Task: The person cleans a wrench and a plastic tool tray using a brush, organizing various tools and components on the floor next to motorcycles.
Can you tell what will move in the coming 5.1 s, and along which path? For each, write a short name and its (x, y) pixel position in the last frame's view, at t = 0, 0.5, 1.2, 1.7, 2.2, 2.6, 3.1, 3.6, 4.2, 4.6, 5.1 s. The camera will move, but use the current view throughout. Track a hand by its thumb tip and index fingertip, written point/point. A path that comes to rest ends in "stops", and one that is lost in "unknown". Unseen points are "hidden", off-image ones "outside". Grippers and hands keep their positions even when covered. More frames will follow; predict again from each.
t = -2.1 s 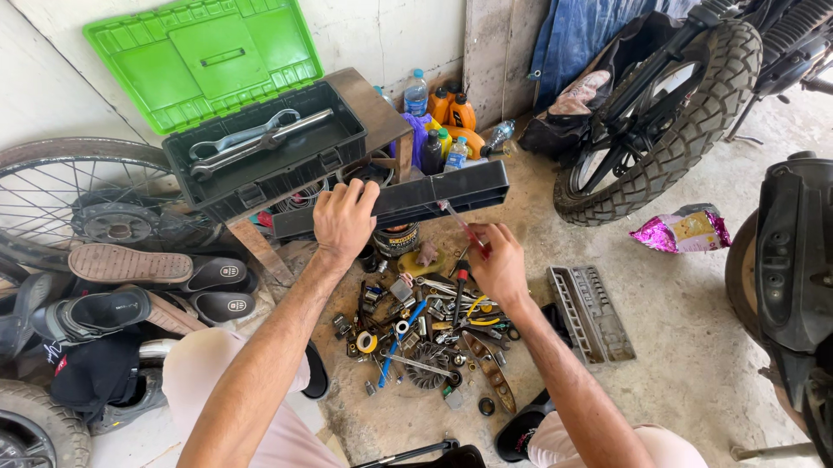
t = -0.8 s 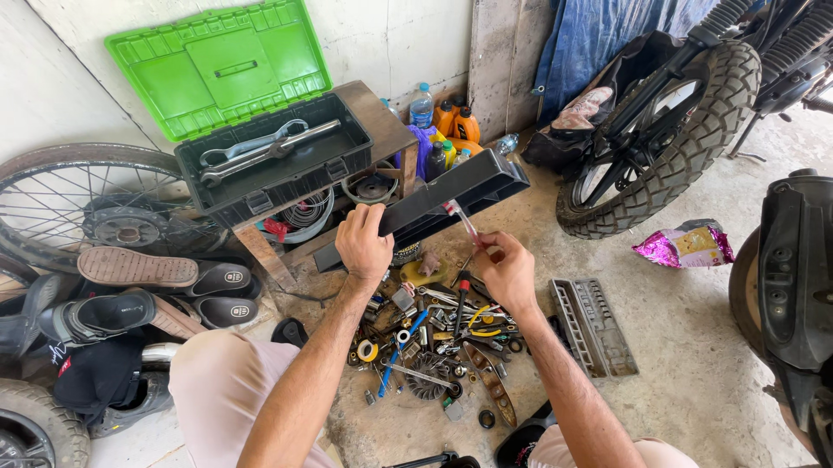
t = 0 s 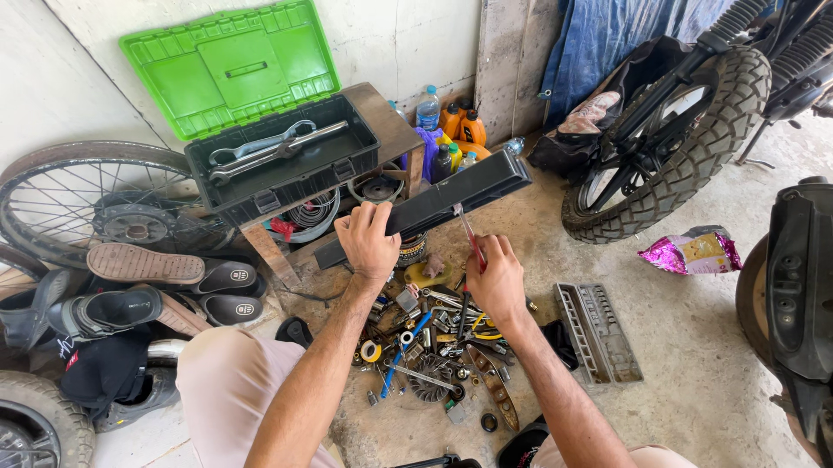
black plastic tool tray: (422, 212) (416, 215) (437, 212) (423, 219) (416, 221) (415, 218) (420, 223) (414, 216) (391, 211) (397, 228) (397, 219)
red and white toothbrush: (470, 235) (469, 235) (469, 242) (485, 237) (494, 226) (491, 235) (481, 249) (482, 232) (500, 235) (509, 228) (491, 235)
left hand: (390, 223)/(390, 208) (381, 226)/(379, 213) (389, 223)/(382, 217) (386, 227)/(381, 215) (388, 219)/(378, 203) (388, 219)/(380, 205) (387, 232)/(380, 217) (386, 222)/(378, 208) (368, 210)/(362, 193) (383, 218)/(377, 194) (379, 220)/(371, 203)
right hand: (478, 256)/(480, 244) (486, 256)/(485, 251) (471, 251)/(467, 245) (499, 254)/(497, 243) (508, 245)/(501, 229) (501, 257)/(505, 248) (492, 256)/(484, 251) (496, 252)/(496, 243) (512, 251)/(520, 245) (518, 240)/(522, 232) (500, 250)/(502, 248)

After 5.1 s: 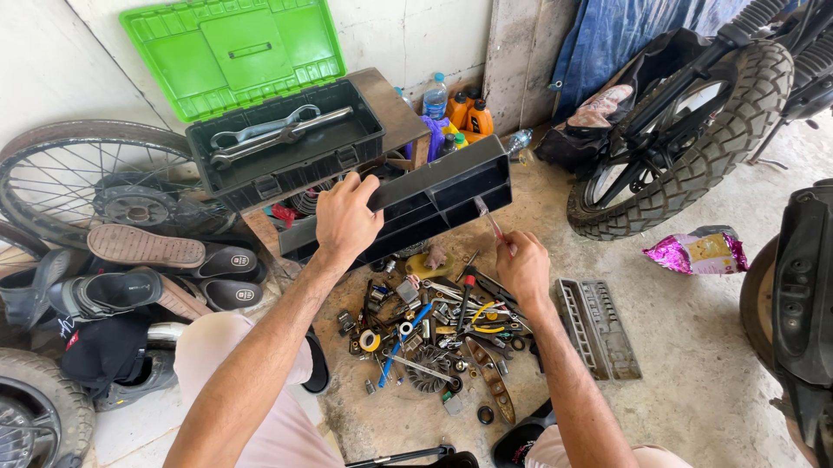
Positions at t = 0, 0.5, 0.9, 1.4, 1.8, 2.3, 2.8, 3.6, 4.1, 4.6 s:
black plastic tool tray: (401, 207) (407, 203) (401, 188) (411, 197) (418, 223) (423, 189) (422, 130) (396, 124) (414, 125) (422, 143)
red and white toothbrush: (495, 226) (506, 218) (504, 229) (466, 226) (455, 239) (439, 234) (418, 261) (398, 238) (397, 203) (424, 190)
left hand: (383, 207)/(375, 190) (385, 206)/(378, 187) (372, 197)/(361, 183) (377, 193)/(370, 200) (403, 219)/(393, 199) (413, 198)/(398, 174) (384, 173)/(369, 148) (362, 167)/(348, 149) (364, 169)/(350, 149) (378, 180)/(367, 161)
right hand: (503, 242)/(505, 240) (511, 230)/(515, 225) (516, 243)/(521, 240) (480, 247)/(482, 236) (471, 254)/(472, 242) (453, 246)/(454, 240) (426, 271)/(423, 265) (404, 249)/(399, 245) (413, 226)/(413, 209) (433, 212)/(436, 198)

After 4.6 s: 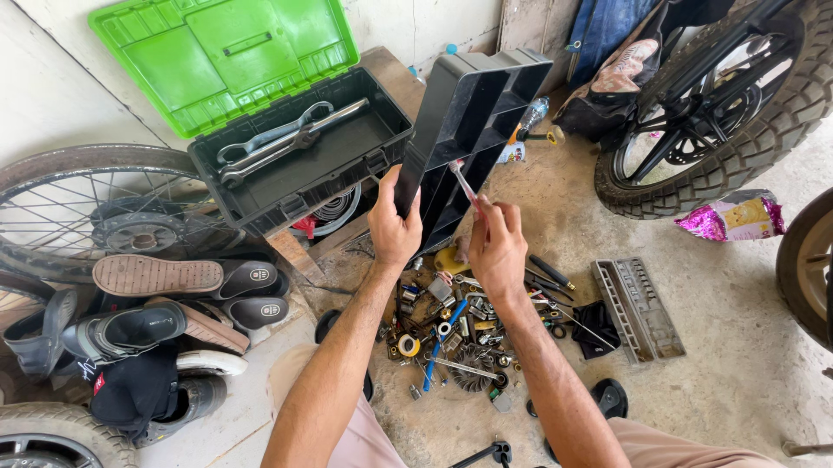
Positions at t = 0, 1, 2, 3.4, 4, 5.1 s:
black plastic tool tray: (466, 140) (474, 138) (444, 128) (493, 124) (523, 175) (471, 194)
red and white toothbrush: (469, 192) (458, 209) (446, 232) (450, 231) (453, 238) (493, 204)
left hand: (417, 188)/(401, 166) (416, 190)/(401, 168) (399, 179)/(385, 161) (402, 186)/(383, 167) (418, 191)/(417, 173) (443, 198)/(428, 192)
right hand: (481, 218)/(482, 200) (464, 235)/(467, 223) (451, 255)/(453, 242) (464, 248)/(466, 242) (457, 243)/(453, 236) (485, 222)/(498, 218)

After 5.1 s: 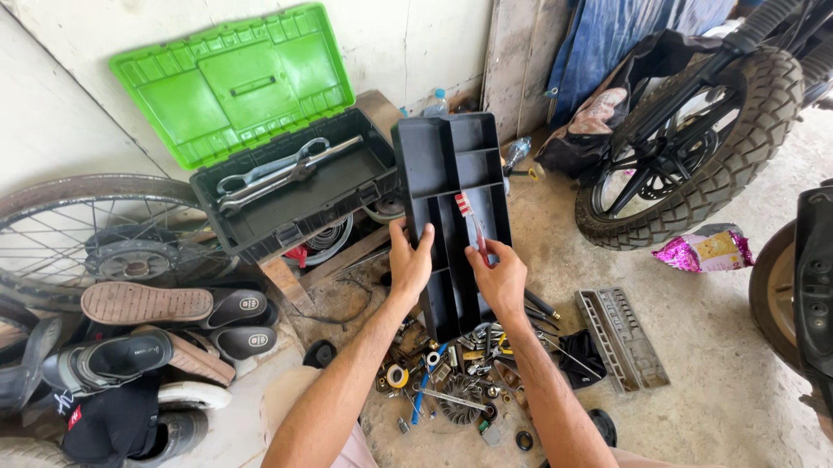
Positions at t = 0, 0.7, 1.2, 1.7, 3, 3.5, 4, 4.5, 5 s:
black plastic tool tray: (456, 221) (457, 243) (444, 225) (433, 187) (476, 184) (465, 179) (452, 179) (469, 179) (493, 182)
red and white toothbrush: (476, 230) (471, 243) (457, 239) (455, 255) (455, 263) (456, 239) (454, 261) (462, 248) (473, 258)
left hand: (429, 225)/(416, 219) (422, 219)/(417, 214) (427, 223)/(416, 218) (410, 211)/(394, 195) (434, 229)/(421, 198) (413, 214)/(413, 200) (409, 215)/(400, 191) (434, 223)/(420, 195) (443, 234)/(426, 200)
right hand: (470, 247)/(482, 243) (474, 262)/(480, 254) (485, 250)/(468, 230) (473, 269)/(472, 254) (465, 269)/(463, 266) (465, 253)/(468, 244) (468, 274)/(467, 269) (474, 265)/(477, 256) (482, 267)/(483, 264)

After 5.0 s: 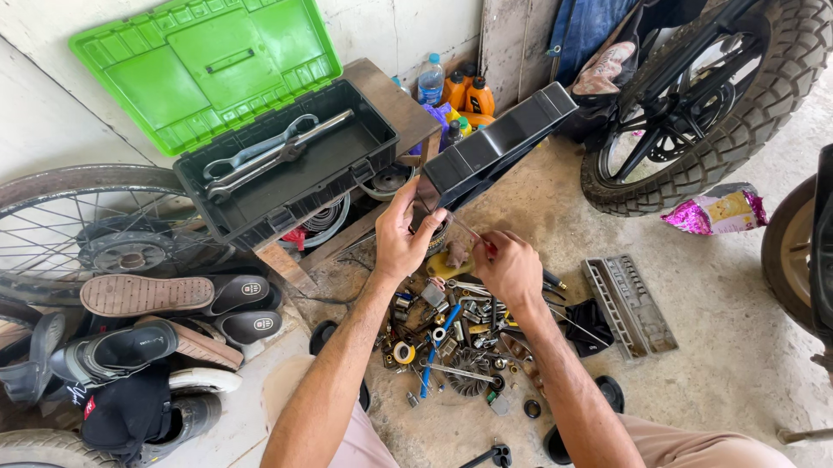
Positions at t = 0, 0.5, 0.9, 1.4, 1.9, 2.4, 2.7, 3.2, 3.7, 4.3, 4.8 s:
black plastic tool tray: (492, 153) (492, 156) (454, 157) (451, 163) (447, 157) (450, 159) (453, 157) (449, 159) (476, 166) (465, 161) (455, 141)
red and white toothbrush: (474, 235) (473, 240) (503, 232) (478, 210) (501, 197) (505, 191) (491, 214) (499, 221) (508, 210) (479, 220) (492, 221)
left hand: (441, 212)/(421, 176) (440, 212)/(422, 176) (415, 197)/(397, 165) (411, 196)/(397, 166) (409, 196)/(391, 164) (412, 199)/(395, 167) (413, 203)/(395, 167) (409, 202)/(391, 169) (433, 212)/(418, 180) (423, 207)/(406, 172) (411, 199)/(392, 164)
right hand: (483, 244)/(484, 241) (477, 244)/(477, 239) (514, 244)/(511, 242) (489, 224)/(481, 225) (514, 212)/(517, 206) (514, 205)/(517, 200) (500, 226)/(501, 226) (513, 232)/(512, 230) (518, 210)/(497, 208) (486, 226)/(477, 230) (506, 234)/(507, 227)

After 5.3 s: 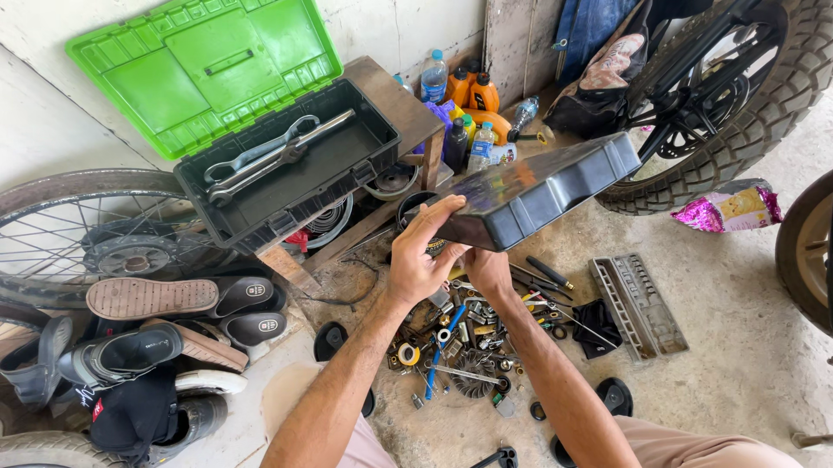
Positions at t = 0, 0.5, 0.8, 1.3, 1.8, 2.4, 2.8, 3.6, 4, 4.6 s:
black plastic tool tray: (521, 192) (509, 179) (486, 149) (469, 140) (449, 139) (471, 148) (503, 232) (523, 238) (531, 240) (555, 230)
red and white toothbrush: (484, 233) (472, 245) (469, 244) (448, 245) (486, 222) (511, 234) (577, 197) (615, 222) (624, 227) (626, 228)
left hand: (469, 245)/(455, 202) (457, 232)/(441, 191) (437, 214)/(416, 175) (425, 207)/(402, 171) (409, 198)/(387, 163) (424, 206)/(405, 168) (471, 270)/(478, 231) (493, 143)/(491, 109) (514, 148)/(504, 120) (510, 164)/(494, 146)
right hand: (467, 247)/(464, 226) (468, 247)/(467, 235) (474, 250)/(476, 246) (458, 256)/(457, 245) (493, 232)/(494, 227) (516, 245)/(516, 241) (586, 203)/(564, 241) (577, 265)/(579, 229) (583, 278)/(587, 233) (586, 287)/(601, 229)

